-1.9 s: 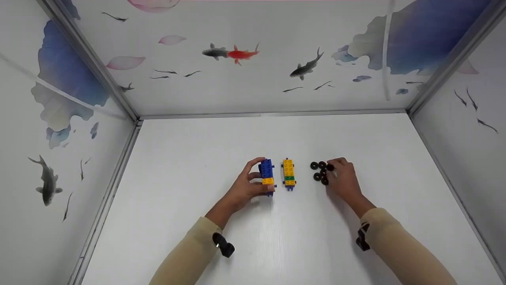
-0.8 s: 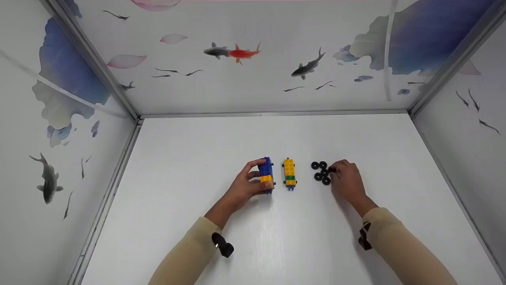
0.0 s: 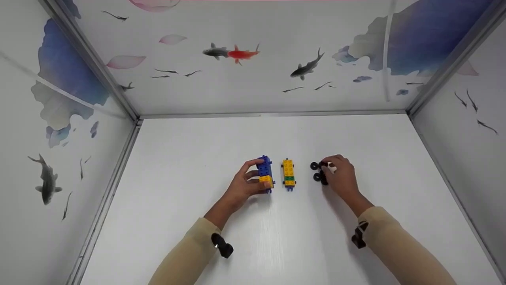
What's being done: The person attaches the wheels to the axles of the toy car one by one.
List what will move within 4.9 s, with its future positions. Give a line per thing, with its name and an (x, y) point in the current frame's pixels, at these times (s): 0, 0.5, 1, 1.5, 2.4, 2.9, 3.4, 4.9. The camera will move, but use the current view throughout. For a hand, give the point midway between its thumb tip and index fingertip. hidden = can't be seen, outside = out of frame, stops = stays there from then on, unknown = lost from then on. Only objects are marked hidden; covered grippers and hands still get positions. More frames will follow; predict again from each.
black toy wheel: (324, 164) (307, 163) (295, 164) (290, 165) (281, 166) (278, 166) stops
right hand: (325, 165) (308, 166) (296, 166) (292, 167) (282, 167) stops

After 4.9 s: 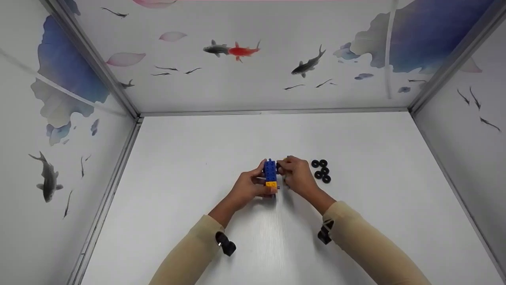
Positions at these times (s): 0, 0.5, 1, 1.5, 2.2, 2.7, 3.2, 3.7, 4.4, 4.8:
black toy wheel: (327, 179) (327, 179) (327, 179) (327, 179) (327, 179) (326, 178) (327, 179) (327, 178) (324, 174) (316, 174)
right hand: (282, 166) (283, 166) (284, 166) (299, 171) (320, 176) (327, 180) (328, 181) (328, 181) (323, 176) (317, 176)

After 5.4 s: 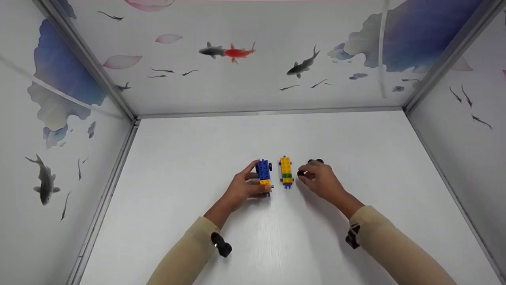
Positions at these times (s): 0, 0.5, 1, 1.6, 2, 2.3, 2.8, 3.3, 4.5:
black toy wheel: (300, 173) (295, 174) (287, 176) (282, 179) (280, 182) stops
right hand: (302, 176) (295, 178) (289, 179) (282, 182) (282, 183) (281, 183) (281, 181) (279, 182) (279, 185)

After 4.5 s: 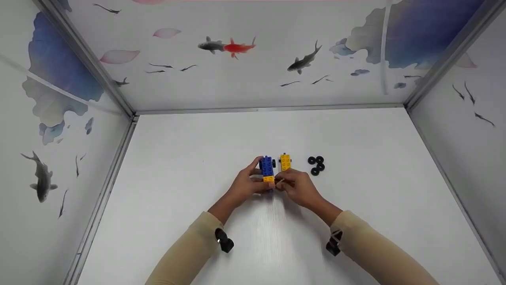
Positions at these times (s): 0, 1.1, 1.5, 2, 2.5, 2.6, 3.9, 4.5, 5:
blue and yellow toy car: (268, 172) (254, 169) stops
black toy wheel: (274, 163) (259, 160) stops
black toy wheel: (277, 181) (260, 179) (260, 177) (260, 176) (260, 175) (260, 176) (261, 176) stops
left hand: (271, 169) (260, 165) (259, 164) (258, 163) (257, 162) (258, 162) (257, 163) (257, 163) (272, 158)
right hand: (279, 182) (285, 178) (288, 175) (294, 170) (293, 166) (292, 166) (289, 170) stops

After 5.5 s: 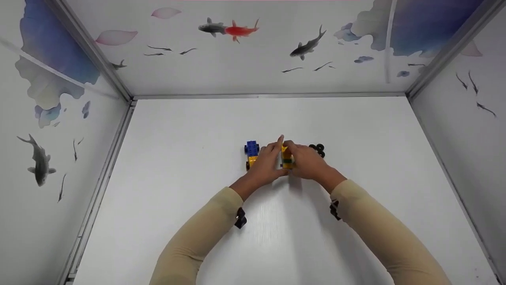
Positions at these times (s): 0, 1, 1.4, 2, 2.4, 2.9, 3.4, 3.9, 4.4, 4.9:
yellow and green toy car: (286, 158) (286, 157) (286, 155) (287, 153) (285, 151) (284, 148) (284, 147) (278, 148) stops
black toy wheel: (321, 154) (321, 154) (321, 154) (321, 154) (321, 154) (321, 154) (321, 154) (322, 154) (320, 152) (307, 146)
left hand: (290, 153) (293, 150) (293, 150) (295, 149) (295, 151) (294, 152) (293, 149) (285, 148) (279, 144) (279, 144)
right hand: (288, 158) (292, 158) (296, 155) (307, 152) (316, 152) (323, 155) (322, 158) (323, 158) (321, 156) (307, 148)

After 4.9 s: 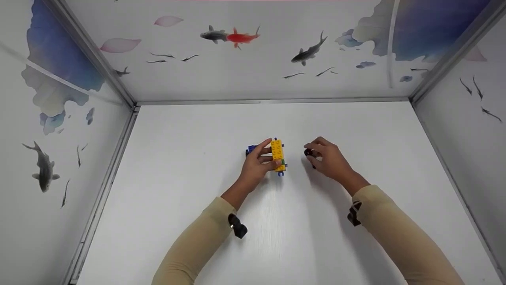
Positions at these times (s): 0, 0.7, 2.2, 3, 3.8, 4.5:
black toy wheel: (308, 152) (293, 146) (287, 150) (286, 148) (278, 144) (276, 145)
right hand: (309, 154) (293, 150) (290, 150) (288, 150) (310, 151) (327, 157)

